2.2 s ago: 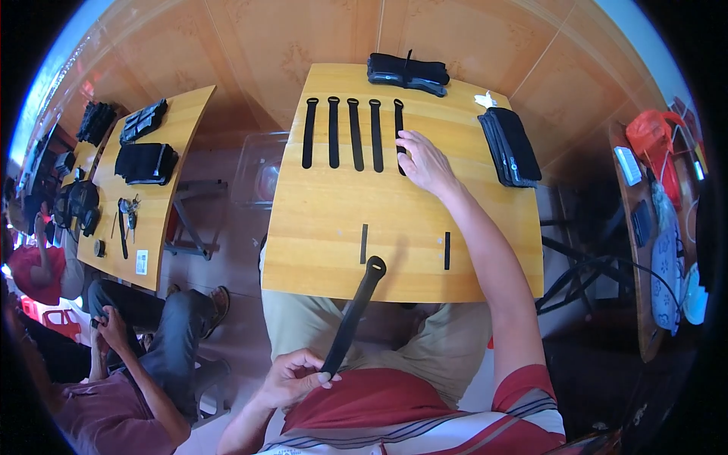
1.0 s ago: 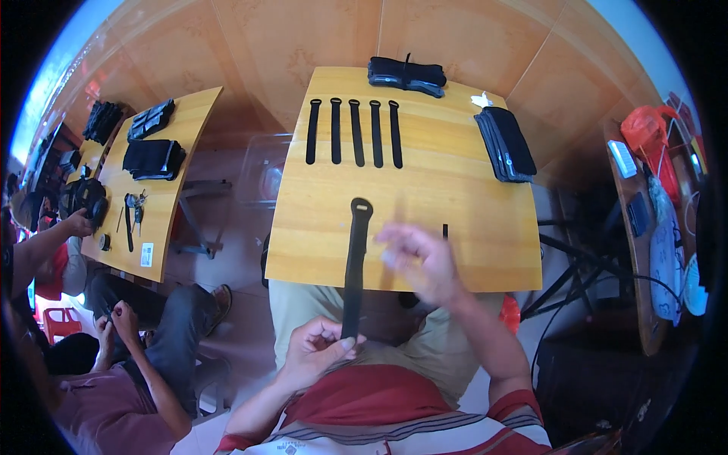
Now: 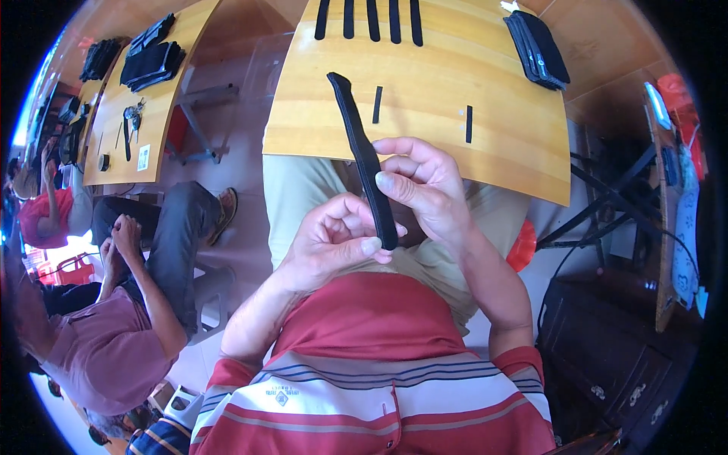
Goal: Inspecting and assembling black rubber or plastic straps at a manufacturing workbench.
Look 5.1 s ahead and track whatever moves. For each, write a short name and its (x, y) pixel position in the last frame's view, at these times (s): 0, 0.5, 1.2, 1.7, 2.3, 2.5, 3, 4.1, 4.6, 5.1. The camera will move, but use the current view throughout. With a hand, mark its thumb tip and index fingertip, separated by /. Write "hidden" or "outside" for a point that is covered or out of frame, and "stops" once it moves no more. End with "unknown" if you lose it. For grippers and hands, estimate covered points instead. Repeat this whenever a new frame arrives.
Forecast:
stack of black straps: (365, 159) (360, 160) (345, 157) (341, 161) (339, 160) stops
left hand: (372, 239)/(375, 223) (380, 241)/(365, 228) (370, 227)/(365, 217) (374, 229)/(372, 218) (374, 228)/(371, 217) (374, 227)/(370, 216) (373, 227)/(369, 214) (370, 224)/(369, 215) stops
right hand: (382, 177)/(373, 150) (377, 182)/(370, 155) (386, 233)/(379, 213) (393, 232)/(386, 215) stops

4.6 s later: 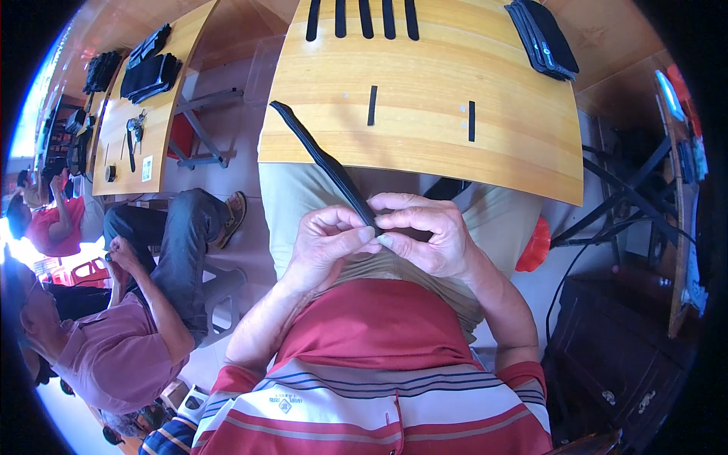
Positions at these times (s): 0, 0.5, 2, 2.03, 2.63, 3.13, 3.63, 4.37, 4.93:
stack of black straps: (329, 165) (329, 164) (329, 167) (330, 166) (325, 163) (332, 163) (339, 166) (358, 177) (347, 175)
left hand: (362, 231)/(364, 223) (363, 231)/(364, 224) (371, 234)/(365, 228) (372, 234)/(366, 228) (371, 233)/(363, 227) (375, 240)/(368, 235) (377, 247)/(369, 243) (376, 260)/(371, 254) (375, 255)/(370, 249)
right hand: (386, 238)/(382, 222) (386, 237)/(382, 222) (388, 237)/(384, 224) (389, 236)/(384, 224) (390, 236)/(384, 222) (390, 238)/(389, 231) (397, 244)/(397, 240) (398, 253)/(397, 244) (393, 256)/(390, 248)

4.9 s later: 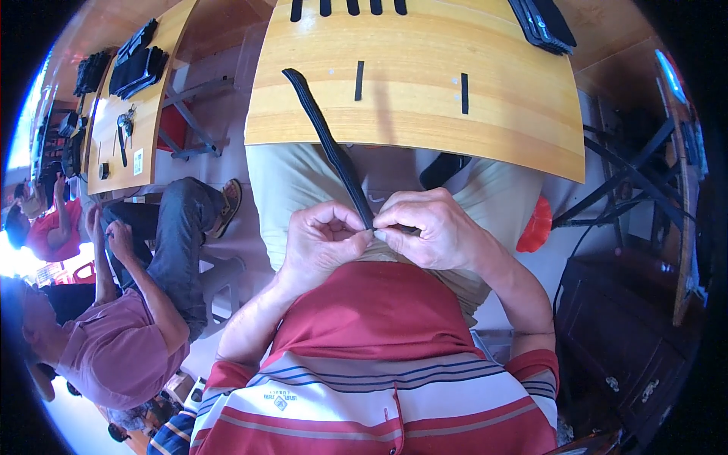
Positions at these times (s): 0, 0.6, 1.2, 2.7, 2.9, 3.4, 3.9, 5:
stack of black straps: (334, 152) (327, 150) (320, 158) (320, 160) (320, 156) (320, 153) (320, 153) (324, 159)
right hand: (386, 235)/(381, 226) (384, 230)/(379, 223) (384, 235)/(380, 217) (383, 229)/(374, 219) (385, 229)/(376, 219) (385, 227)/(379, 219) (385, 225)/(379, 219) (384, 220)/(393, 213)

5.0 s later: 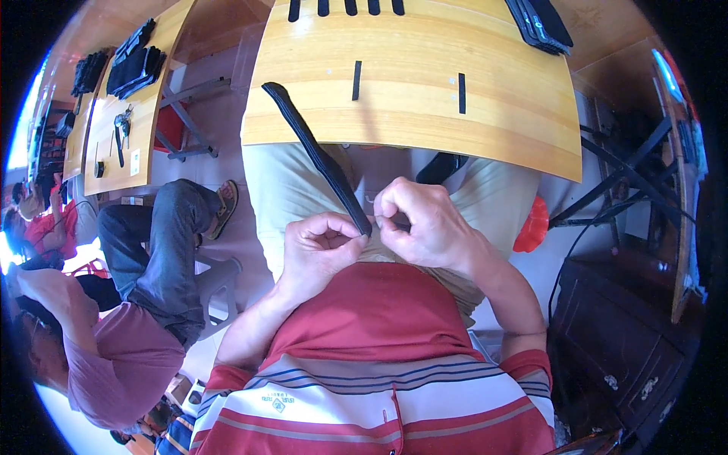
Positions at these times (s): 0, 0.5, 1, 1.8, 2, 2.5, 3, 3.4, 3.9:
stack of black straps: (322, 158) (318, 168) (309, 167) (308, 160) (307, 161) (314, 157) (331, 152) (326, 145) (352, 144)
left hand: (361, 240)/(360, 233) (354, 229)/(354, 224) (348, 232)/(348, 226) (351, 231)/(346, 227) (352, 233)/(348, 228) (357, 238)/(349, 231) (357, 242)/(347, 233) (355, 230)/(345, 206) (364, 238)/(356, 213)
right hand: (383, 220)/(391, 212) (370, 232)/(365, 213) (364, 236)/(364, 222) (372, 227)/(368, 219) (373, 228)/(371, 222) (372, 231)/(379, 230) (376, 238)/(383, 235) (376, 230)/(372, 217) (387, 224)/(383, 213)

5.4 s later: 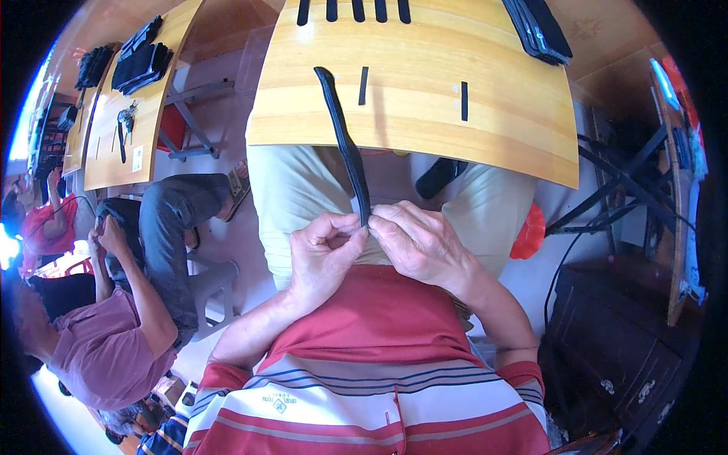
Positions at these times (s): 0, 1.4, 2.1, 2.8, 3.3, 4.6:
stack of black straps: (348, 149) (375, 149) (379, 165) (379, 153) (382, 198) (348, 172)
left hand: (362, 233)/(358, 221) (365, 236)/(360, 224) (356, 255)/(356, 243) (360, 243)/(356, 232) (340, 276)/(343, 270) (366, 256)/(359, 238)
right hand: (383, 233)/(378, 221) (380, 238)/(384, 229) (381, 253)/(385, 249) (369, 239)/(375, 232) (370, 281)/(377, 273) (379, 246)/(385, 238)

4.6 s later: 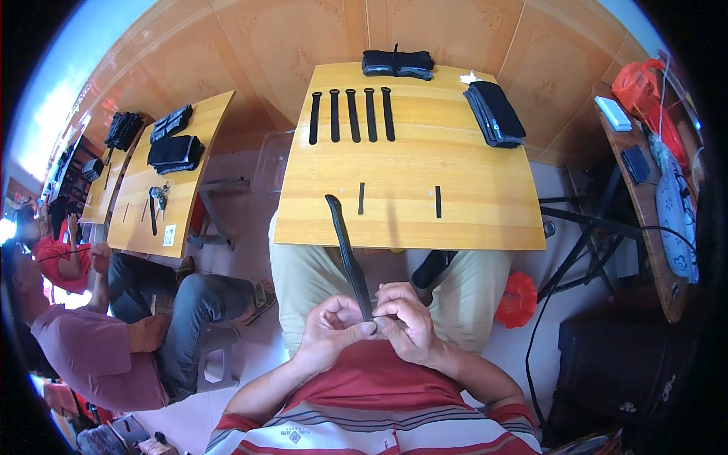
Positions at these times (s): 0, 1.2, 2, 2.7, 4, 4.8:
stack of black straps: (351, 264) (393, 304) (347, 282) (351, 277) (357, 278) (347, 234)
black strap with slotted head: hidden (473, 218) (434, 127) (411, 112) (402, 107) (399, 106)
left hand: (367, 325)/(361, 312) (356, 341)/(367, 340) (332, 335)/(341, 334) (336, 328)/(346, 326) (341, 331)/(351, 327) (362, 300)/(373, 291)
right hand: (376, 317)/(380, 311) (518, 183)/(514, 190) (448, 142)/(452, 140) (419, 144)/(423, 144) (412, 141)/(414, 136) (369, 271)/(363, 247)

